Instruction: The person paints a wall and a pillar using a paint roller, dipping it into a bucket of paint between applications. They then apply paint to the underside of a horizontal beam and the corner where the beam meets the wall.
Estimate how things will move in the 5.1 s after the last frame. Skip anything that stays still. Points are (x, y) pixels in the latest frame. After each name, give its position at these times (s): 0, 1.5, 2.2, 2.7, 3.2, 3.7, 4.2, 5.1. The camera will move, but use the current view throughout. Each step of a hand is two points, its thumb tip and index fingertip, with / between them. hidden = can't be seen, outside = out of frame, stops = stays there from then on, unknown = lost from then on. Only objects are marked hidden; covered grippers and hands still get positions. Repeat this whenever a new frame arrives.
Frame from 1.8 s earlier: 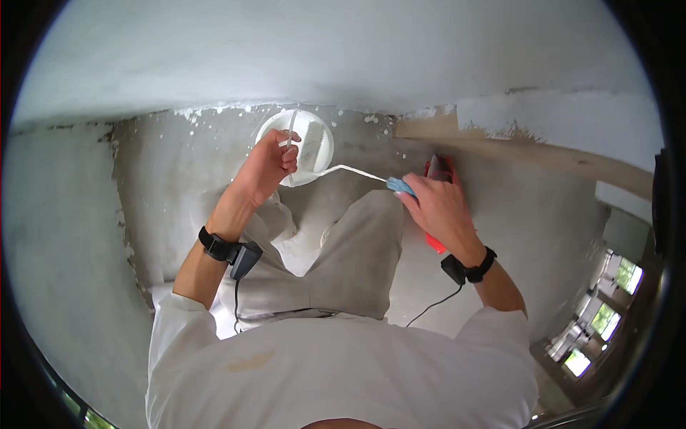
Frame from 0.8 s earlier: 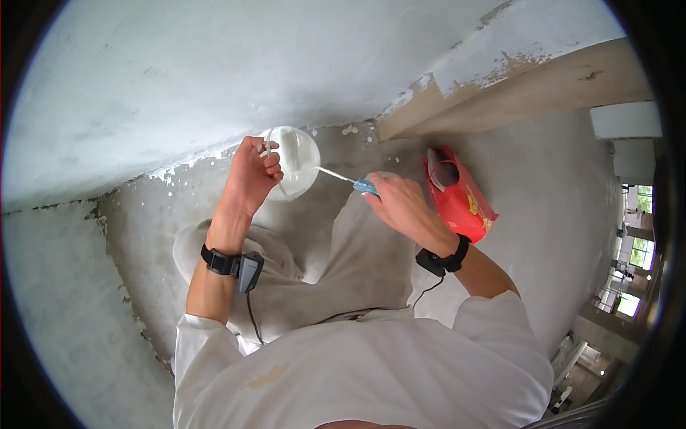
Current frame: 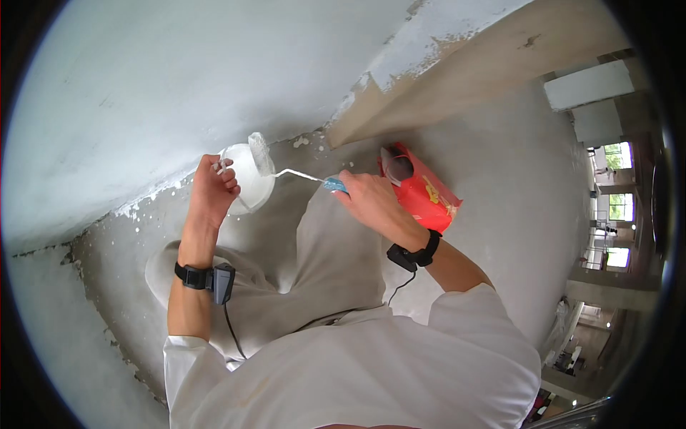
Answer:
small paint roller with blue handle: (293, 172) (425, 86) (469, 53) (485, 64) (465, 87) (445, 79) (370, 113) (332, 137)
right hand: (340, 192)/(348, 185) (487, 106)/(498, 106) (542, 100)/(554, 107) (556, 126)/(568, 134) (539, 135)/(550, 144) (512, 120)/(527, 128) (408, 118)/(423, 119) (317, 160)/(317, 169)

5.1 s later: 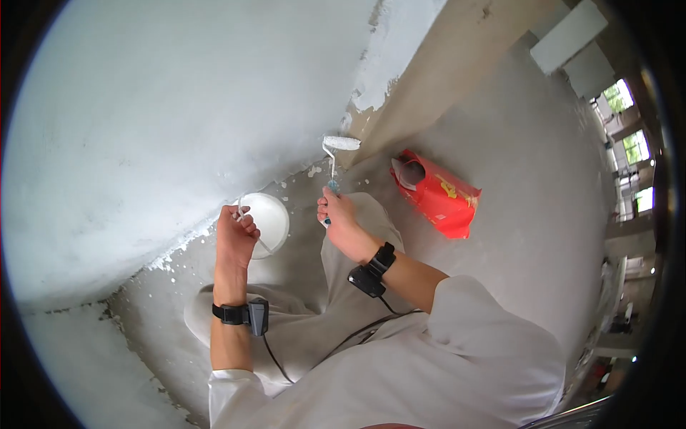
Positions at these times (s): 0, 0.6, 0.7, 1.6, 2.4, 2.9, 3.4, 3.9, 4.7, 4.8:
white paint bucket: (265, 223) (272, 225) (271, 225) (256, 222) (248, 221) stops
small paint roller with blue handle: (333, 163) (337, 160) (346, 158) (339, 136) (336, 115) (339, 100) (355, 75) (349, 85) outside outside
right hand: (324, 188)/(326, 196) (344, 183)/(347, 186) (355, 174)/(358, 175) (348, 90)/(355, 107) (345, 50)/(351, 75) (350, 13)/(357, 48) outside/(387, 6) outside/(376, 22) unknown

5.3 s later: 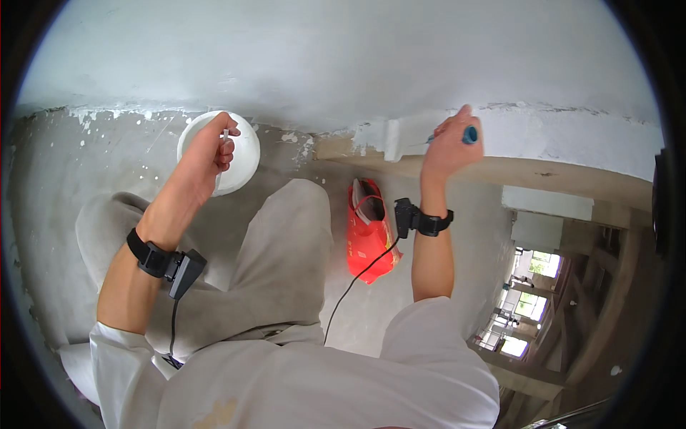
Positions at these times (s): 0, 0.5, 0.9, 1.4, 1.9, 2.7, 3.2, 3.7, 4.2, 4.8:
white paint bucket: (235, 153) (225, 148) (235, 151) (231, 145) (233, 142) (234, 139) (248, 145) (248, 153) (254, 158) (251, 163)
small paint roller with blue handle: (413, 144) (368, 134) (418, 138) (344, 135) (375, 132) (361, 139) (354, 155) (321, 165) (328, 171) (303, 188)
left hand: (233, 123)/(234, 135) (226, 121)/(227, 132) (232, 122)/(233, 134) (231, 122)/(233, 133) (226, 119)/(227, 129) (231, 117)/(226, 131) (236, 120)/(240, 132) (234, 126)/(239, 138) (241, 128)/(244, 140) (243, 132)/(245, 144)
right hand: (467, 109)/(451, 129) (392, 100)/(388, 121) (470, 107)/(454, 128) (357, 99)/(357, 115) (395, 101)/(392, 119) (376, 124)/(376, 130) (373, 153)/(375, 158) (356, 188)/(351, 192) (354, 195)/(352, 198) (358, 215)/(359, 219)

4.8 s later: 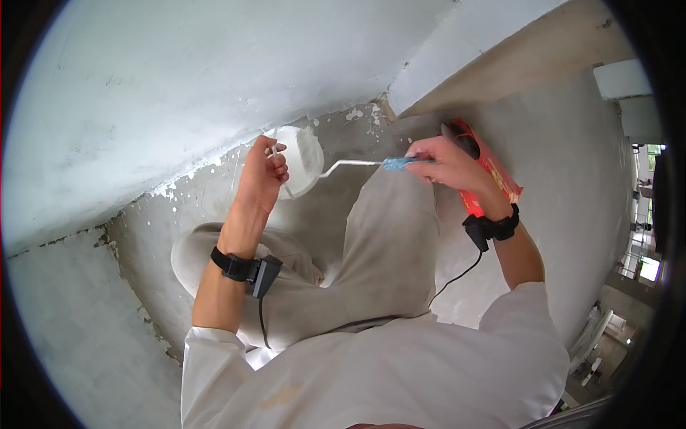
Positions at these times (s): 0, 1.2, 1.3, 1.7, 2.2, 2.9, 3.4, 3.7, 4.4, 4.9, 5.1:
small paint roller with blue handle: (345, 162) (331, 181) (331, 182) (335, 174) (337, 156) (327, 183) (323, 187) (326, 180) (369, 140) (402, 126) (386, 111)
right hand: (411, 165)/(416, 169) (369, 186)/(376, 197) (368, 187)/(372, 198) (377, 196)/(379, 190) (392, 182)/(395, 178) (373, 206)/(369, 209) (368, 221)/(363, 220) (371, 213)/(366, 215) (412, 173)/(407, 174) (427, 126)/(431, 125) (404, 104)/(406, 103)

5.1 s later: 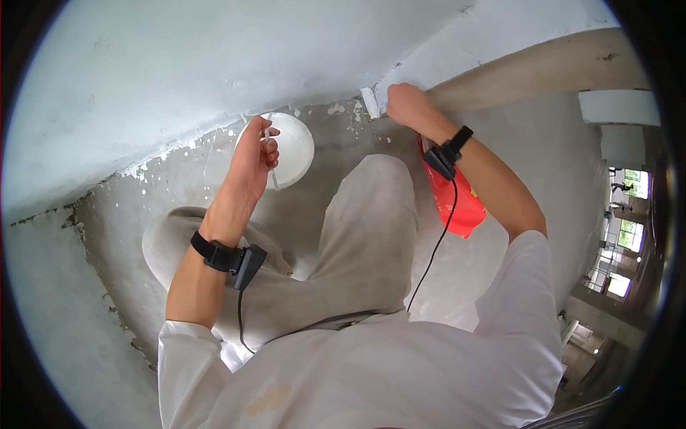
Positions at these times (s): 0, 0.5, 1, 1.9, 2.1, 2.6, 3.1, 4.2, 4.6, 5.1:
white paint bucket: (285, 150) (278, 145) (271, 145) (268, 146) (268, 148) (272, 148) (273, 149) outside hidden hidden
small paint roller with blue handle: (376, 109) (366, 112) (370, 108) (375, 112) (375, 113) (376, 116) (368, 118) (558, 76) hidden hidden
left hand: (269, 122)/(274, 134) (259, 121)/(266, 133) stops
right hand: (396, 104)/(397, 104) (380, 104)/(380, 105) (383, 92)/(384, 92) (388, 93)/(389, 92) (388, 94)/(389, 93) (388, 98)/(387, 97) (385, 106)/(386, 105) (604, 132)/(600, 148) unknown

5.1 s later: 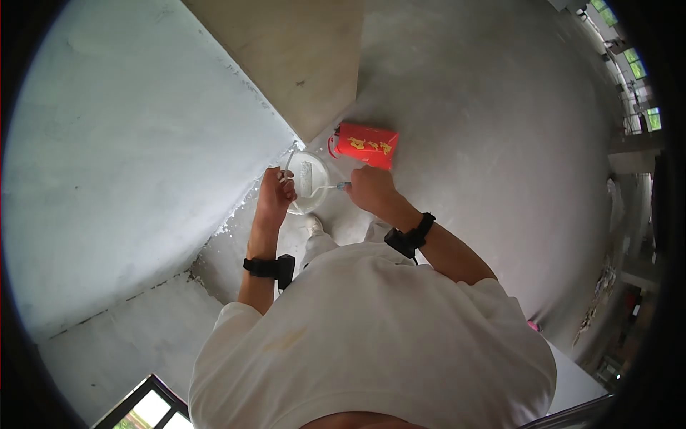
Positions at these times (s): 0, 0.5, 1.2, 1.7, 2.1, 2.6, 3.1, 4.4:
white paint bucket: (304, 182) (355, 187) (349, 161) (360, 164) (349, 188) (339, 212) (357, 258) (286, 236)
small paint roller with blue handle: (325, 187) (373, 187) (379, 145) (385, 138) (364, 160) (346, 176) (357, 233) (316, 223)
left hand: (277, 167)/(287, 174) (325, 177)/(338, 183) (320, 157)/(332, 159) (332, 174)/(343, 172) (320, 199)/(331, 194) (314, 234)/(323, 223) (333, 283)/(340, 273) (258, 241)/(269, 238)
right hand: (350, 186)/(361, 185) (397, 185)/(403, 182) (419, 147)/(422, 140) (419, 125)/(423, 117) (390, 134)/(390, 124) (363, 137)/(363, 125) (369, 197)/(366, 185) (360, 209)/(365, 200)

